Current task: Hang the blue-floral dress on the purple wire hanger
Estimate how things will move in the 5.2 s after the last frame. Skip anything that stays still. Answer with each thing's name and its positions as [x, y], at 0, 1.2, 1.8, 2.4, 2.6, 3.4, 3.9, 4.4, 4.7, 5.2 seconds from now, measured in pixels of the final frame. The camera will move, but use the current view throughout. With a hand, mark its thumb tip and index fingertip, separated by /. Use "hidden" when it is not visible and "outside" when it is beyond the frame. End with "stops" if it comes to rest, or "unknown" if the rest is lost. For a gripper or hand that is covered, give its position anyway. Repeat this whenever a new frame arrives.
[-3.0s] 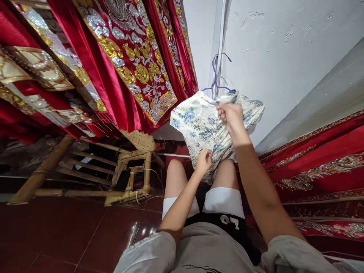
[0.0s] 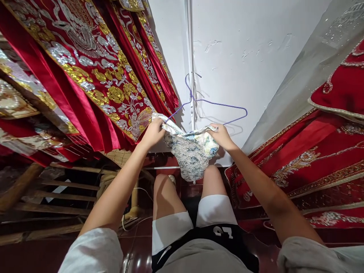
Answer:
blue-floral dress: [191, 152] [198, 146] [158, 182] [189, 142] [187, 138] [185, 145] [196, 140] [196, 135] [193, 144] [197, 144]
purple wire hanger: [196, 110] [185, 101] [141, 135] [207, 88] [184, 84] [189, 100] stops
left hand: [164, 129]/[166, 127] [162, 111]/[165, 113] [155, 113]/[170, 123] [168, 138]/[173, 141] [174, 139]/[172, 137] [177, 159]/[169, 155] [197, 163]/[198, 165] [194, 144]/[193, 137] [185, 109]/[186, 113] [160, 150]/[161, 147]
right hand: [206, 131]/[207, 134] [244, 110]/[230, 112] [188, 157]/[185, 131] [217, 124]/[225, 111] [209, 121]/[212, 103] [196, 157]/[198, 166] [198, 150]/[199, 157] [196, 117]/[196, 125] [197, 127]/[197, 134] [200, 152]/[198, 159]

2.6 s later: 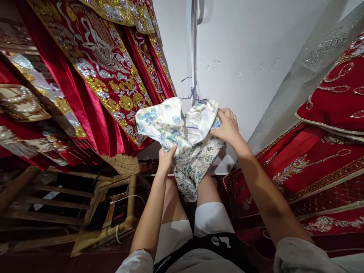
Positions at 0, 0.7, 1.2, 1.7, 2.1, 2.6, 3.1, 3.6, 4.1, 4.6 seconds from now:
blue-floral dress: [189, 144] [187, 151] [197, 146] [197, 142] [195, 150] [198, 150] [195, 173] [201, 162] [191, 166] [192, 157]
purple wire hanger: [192, 97] [196, 111] [196, 111] [196, 111] [196, 111] [196, 111] [196, 111] [196, 111] [196, 111] [203, 118]
left hand: [176, 145]/[174, 142] [178, 165]/[170, 160] [197, 169]/[198, 170] [195, 150]/[195, 143] [188, 117]/[189, 120] [161, 156]/[162, 153] [186, 159]/[188, 161] [192, 162]/[191, 167] [161, 158]/[160, 161] [166, 126]/[173, 121]
right hand: [210, 129]/[212, 112] [197, 163]/[199, 171] [199, 156]/[200, 163] [198, 125]/[198, 132] [199, 134]/[198, 140] [201, 158]/[199, 165] unknown

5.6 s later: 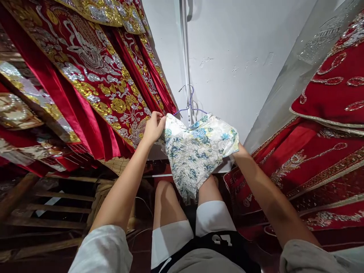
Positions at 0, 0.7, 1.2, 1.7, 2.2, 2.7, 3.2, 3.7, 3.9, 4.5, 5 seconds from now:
blue-floral dress: [196, 150] [191, 161] [176, 144] [184, 154] [189, 153] [188, 148] [189, 150] [193, 152] [198, 157] [197, 164] [186, 164]
purple wire hanger: [191, 109] [186, 115] [186, 113] stops
left hand: [165, 119]/[164, 119] [181, 121]/[181, 128] unknown
right hand: [229, 129]/[224, 133] [213, 165]/[200, 159] [204, 154]/[196, 158] [191, 164]/[193, 168] [197, 168]/[198, 174] [192, 116]/[195, 121] [191, 127]/[193, 133] [195, 157]/[196, 160] [199, 153]/[199, 160] [198, 141]/[198, 138] [207, 134]/[203, 135]

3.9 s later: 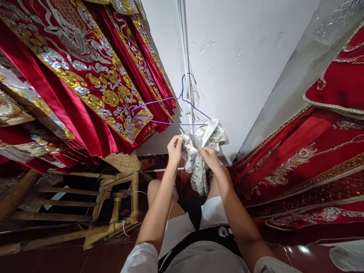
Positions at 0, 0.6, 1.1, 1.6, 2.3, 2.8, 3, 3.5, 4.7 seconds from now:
blue-floral dress: [199, 152] [198, 158] [187, 158] [197, 153] [198, 148] [196, 149] [202, 141] [193, 169] [193, 144]
purple wire hanger: [179, 108] [179, 108] [179, 108] [196, 110] [186, 104] [185, 101] [183, 92] [174, 124] [196, 96]
left hand: [184, 139]/[185, 140] [189, 147]/[183, 154] [158, 145]/[158, 147] [168, 132]/[167, 128] [159, 113]/[160, 112] [160, 117]/[161, 112] [162, 113]/[162, 111] [176, 123]/[179, 127] [157, 103]/[157, 102]
right hand: [200, 147]/[200, 154] [199, 135]/[199, 132] [208, 128]/[204, 129] [208, 131]/[206, 134] [226, 119]/[225, 120] unknown

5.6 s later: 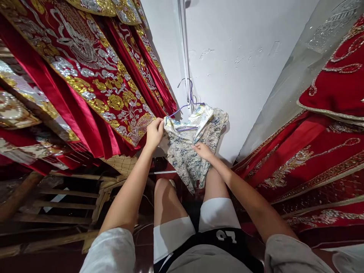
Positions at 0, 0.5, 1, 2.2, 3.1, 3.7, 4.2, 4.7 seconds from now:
blue-floral dress: [192, 148] [190, 148] [190, 142] [193, 146] [191, 145] [198, 157] [198, 157] [190, 158]
left hand: [164, 122]/[166, 125] [164, 122]/[164, 128] [181, 150]/[178, 145] [194, 120]/[193, 125] unknown
right hand: [192, 148]/[194, 150] [189, 139]/[189, 147] [193, 151]/[194, 157] [194, 121]/[196, 131] [194, 157]/[193, 163] [204, 154]/[203, 159] [199, 126]/[199, 123] [208, 133]/[209, 134]

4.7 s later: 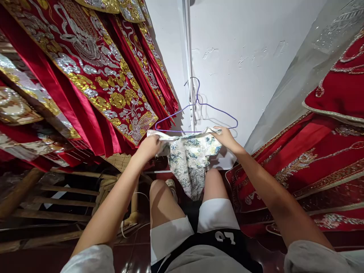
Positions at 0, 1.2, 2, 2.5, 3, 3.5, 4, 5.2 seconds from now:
blue-floral dress: [191, 158] [198, 149] [192, 170] [166, 170] [192, 146] [194, 146] [193, 149] [197, 143]
purple wire hanger: [196, 114] [194, 105] [179, 112] [172, 117] [190, 94] [192, 105] stops
left hand: [162, 142]/[158, 144] [158, 125]/[160, 123] [183, 102]/[179, 117] [164, 91]/[173, 101] [145, 115]/[149, 116] [160, 132]/[160, 130] [159, 132]/[159, 131] [199, 168]/[199, 171]
right hand: [210, 133]/[211, 134] [229, 122]/[225, 123] [205, 172]/[195, 150] [212, 114]/[207, 121] [233, 95]/[228, 107] [203, 151]/[203, 152] [198, 148]/[197, 154] [192, 113]/[193, 123]

